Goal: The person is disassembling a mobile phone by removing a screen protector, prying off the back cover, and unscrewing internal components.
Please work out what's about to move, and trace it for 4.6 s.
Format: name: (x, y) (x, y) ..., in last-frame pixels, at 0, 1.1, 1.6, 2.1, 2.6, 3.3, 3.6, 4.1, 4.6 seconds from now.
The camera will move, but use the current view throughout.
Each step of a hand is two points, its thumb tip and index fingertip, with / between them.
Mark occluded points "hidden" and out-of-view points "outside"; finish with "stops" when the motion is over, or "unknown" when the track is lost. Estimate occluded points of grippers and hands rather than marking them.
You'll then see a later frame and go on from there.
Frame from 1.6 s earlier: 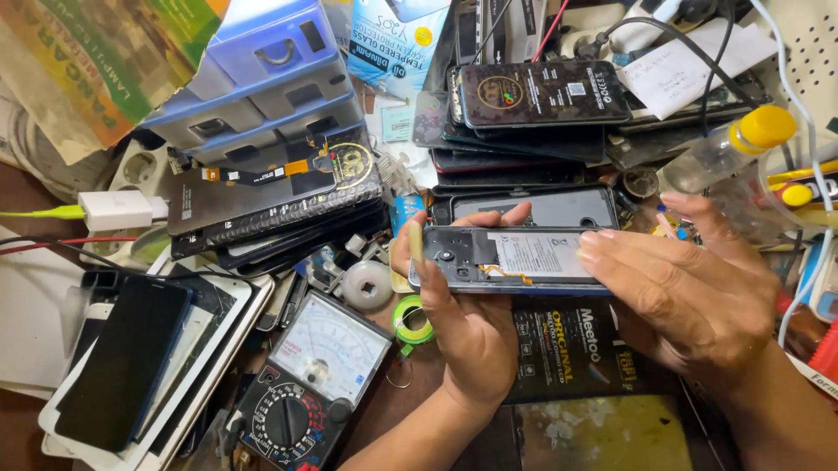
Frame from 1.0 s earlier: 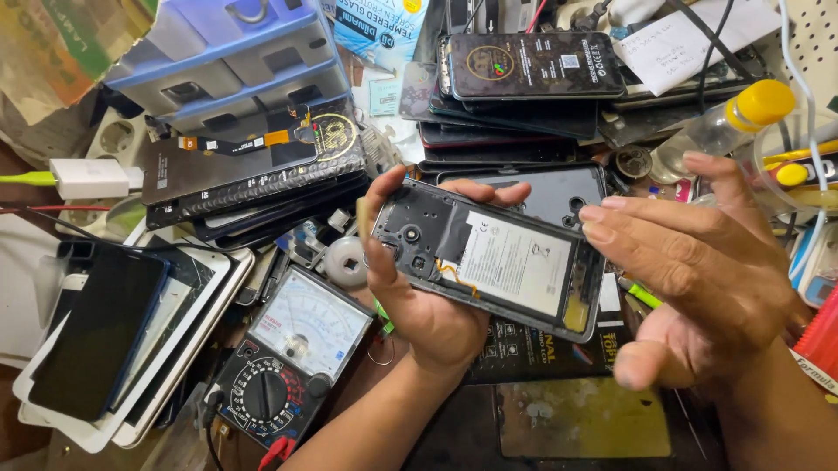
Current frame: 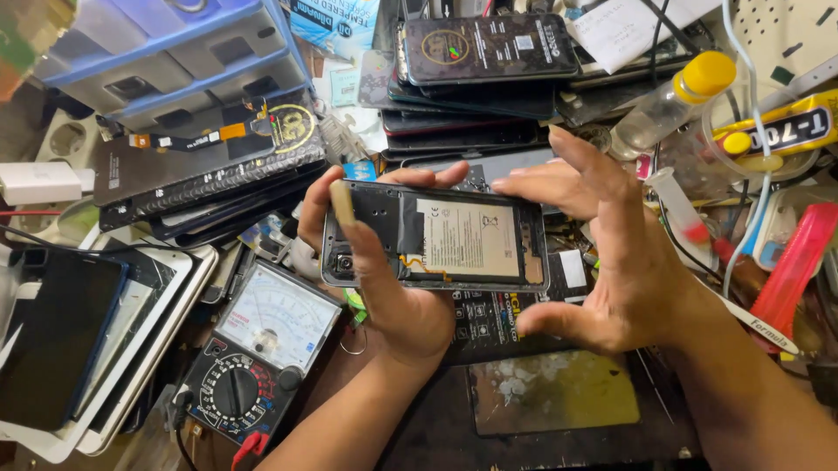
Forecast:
opened smartphone with exposed battery: (436, 239) (499, 297) stops
lime green precision screwdriver: (616, 274) (616, 274) (616, 274) (616, 274) (616, 274) (616, 274) (616, 274) (611, 273) (653, 271)
left hand: (349, 227)/(340, 180) (167, 336)/(255, 145) (218, 273)/(302, 144) (257, 248)/(318, 143) (396, 177)/(404, 198) (272, 155)/(305, 198) (276, 155)/(311, 203) (298, 149)/(343, 187) (306, 151)/(348, 186)
right hand: (515, 331)/(562, 141) (568, 347)/(523, 206) (548, 354)/(504, 239) (548, 356)/(504, 245) (686, 227)/(694, 183) (652, 255)/(656, 218) (641, 253)/(639, 230) (612, 288)/(608, 262) (647, 271)/(634, 254)

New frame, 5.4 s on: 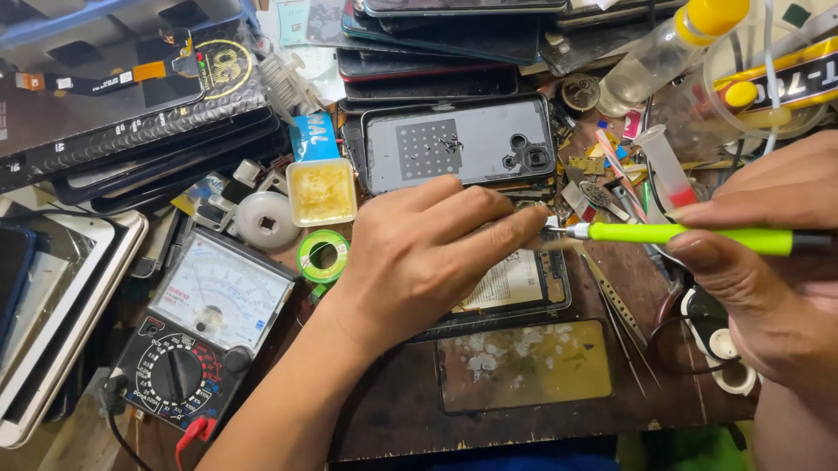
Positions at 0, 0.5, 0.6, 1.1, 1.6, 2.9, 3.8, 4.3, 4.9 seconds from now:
lime green precision screwdriver: (687, 235) (729, 133) (731, 112) (672, 129) (660, 141) (662, 129) (608, 143) (525, 137) (530, 129)
left hand: (534, 226)/(540, 215) (462, 157)/(442, 176) (413, 129)/(406, 148) (499, 195)/(453, 148) (479, 171)/(445, 147) (480, 205)/(455, 143) (471, 207)/(379, 127) (297, 97)/(290, 100) (316, 102)/(300, 103)
right hand: (682, 239)/(684, 215) (697, 135)/(673, 112) (701, 111)/(679, 95) (597, 126)/(601, 112) (587, 140)/(590, 130) (582, 124)/(588, 120) (554, 140)/(543, 127) (476, 151)/(486, 130) (478, 140)/(486, 128)

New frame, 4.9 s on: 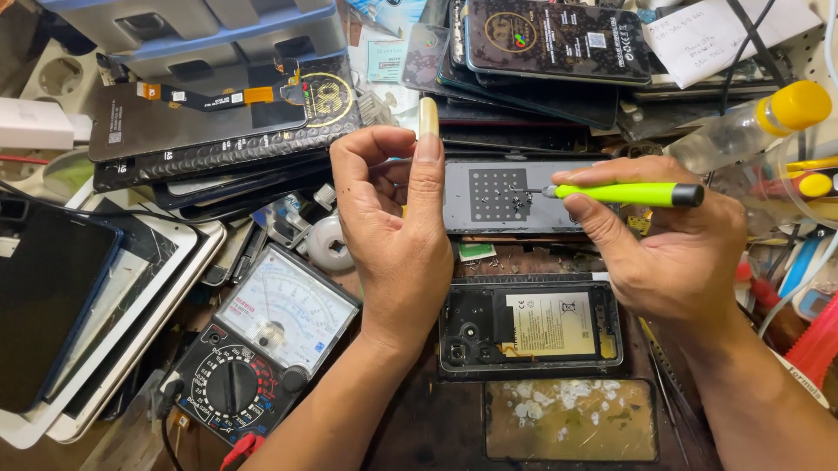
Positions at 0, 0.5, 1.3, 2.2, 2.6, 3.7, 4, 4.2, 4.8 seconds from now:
lime green precision screwdriver: (623, 194) (649, 186) (662, 177) (675, 175) (659, 182) (659, 187) (661, 190) (658, 191) (650, 198)
left hand: (426, 146)/(406, 143) (444, 148)/(423, 143) (536, 183)/(510, 156) (540, 241)/(499, 198) (501, 173)/(490, 158) (498, 170)/(502, 160) (498, 168)/(504, 150) (503, 171)/(513, 156) (511, 173)/(530, 169)
right hand: (563, 195)/(574, 185) (590, 183)/(604, 177) (602, 173)/(618, 167) (616, 165)/(624, 168) (599, 178)/(610, 173) (598, 182)/(611, 167) (597, 183)/(610, 174) (597, 183)/(608, 175) (588, 192)/(603, 179)

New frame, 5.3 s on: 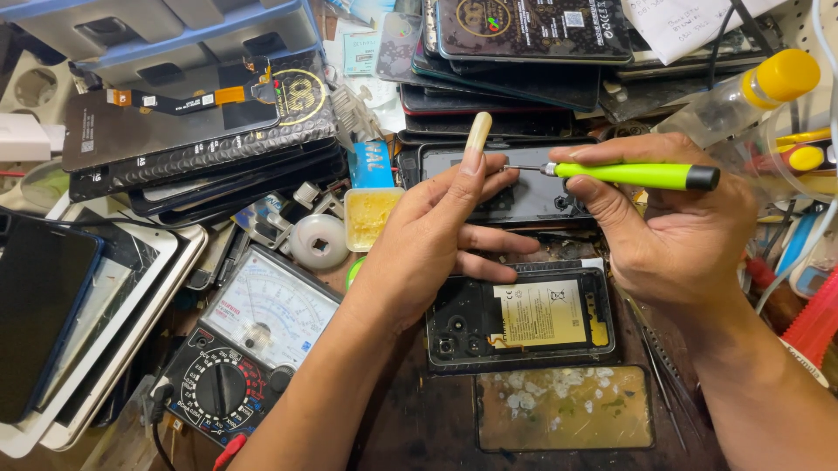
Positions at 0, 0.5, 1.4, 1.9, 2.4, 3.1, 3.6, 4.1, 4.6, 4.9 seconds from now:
lime green precision screwdriver: (625, 174) (628, 173) (633, 179) (628, 178) (629, 178) (631, 176) (812, 136) (753, 227) (746, 234) (729, 232)
left hand: (480, 156)/(513, 158) (477, 157)/(507, 152) (471, 152)/(511, 152) (474, 153)/(512, 154) (475, 153)/(514, 154) (476, 155)/(496, 135) (438, 136)/(473, 125) (309, 138)/(352, 116) (330, 128)/(366, 127) (348, 128)/(370, 128)
right hand: (563, 171)/(577, 157) (567, 167)/(577, 157) (569, 170)/(581, 162) (567, 172)/(578, 161) (566, 170)/(581, 161) (570, 168)/(580, 161) (766, 137)/(820, 69) (691, 248)/outside (686, 258)/(829, 200) (675, 250)/(811, 195)

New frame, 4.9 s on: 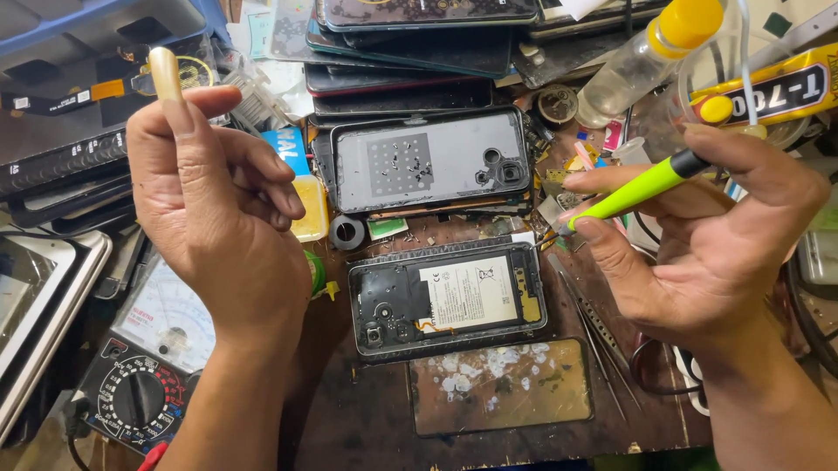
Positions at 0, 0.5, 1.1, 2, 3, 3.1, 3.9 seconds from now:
lime green precision screwdriver: (628, 196) (629, 202) (633, 224) (632, 240) (610, 257) (629, 236) (587, 114)
left hand: (178, 112)/(226, 112) (189, 112)/(234, 112) (202, 116)/(245, 116) (208, 111)/(249, 115) (219, 113)/(265, 117) (280, 114)/(300, 117) (238, 120)/(270, 110)
right hand: (584, 219)/(699, 148) (575, 227)/(700, 154) (592, 242)/(693, 174) (585, 269)/(680, 183) (569, 291)/(634, 193) (585, 270)/(677, 180) (531, 99)/(665, 61)

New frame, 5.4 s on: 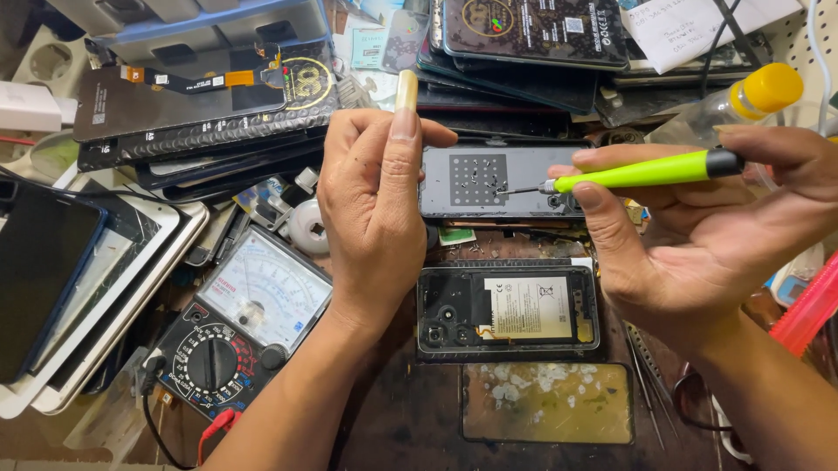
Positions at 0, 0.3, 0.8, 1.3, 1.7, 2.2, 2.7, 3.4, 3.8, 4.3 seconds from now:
lime green precision screwdriver: (635, 174) (618, 176) (618, 175) (655, 152) (721, 173) (707, 222) (678, 233) (658, 238) (674, 241) (653, 236)
left hand: (398, 120)/(450, 140) (398, 118)/(450, 142) (400, 123)/(452, 143) (402, 119)/(453, 146) (412, 124)/(463, 147) (594, 364)/(572, 297) (569, 356)/(567, 285) (567, 351)/(559, 292) (558, 361)/(554, 298) (552, 225)/(570, 220)
right hand: (574, 166)/(721, 145) (558, 175)/(711, 143) (560, 175)/(717, 148) (599, 147)/(741, 115) (637, 174)/(650, 186) (664, 239)/(782, 176) (643, 247)/(717, 186) (631, 257)/(694, 191) (703, 235)/(720, 223) (657, 235)/(723, 218)

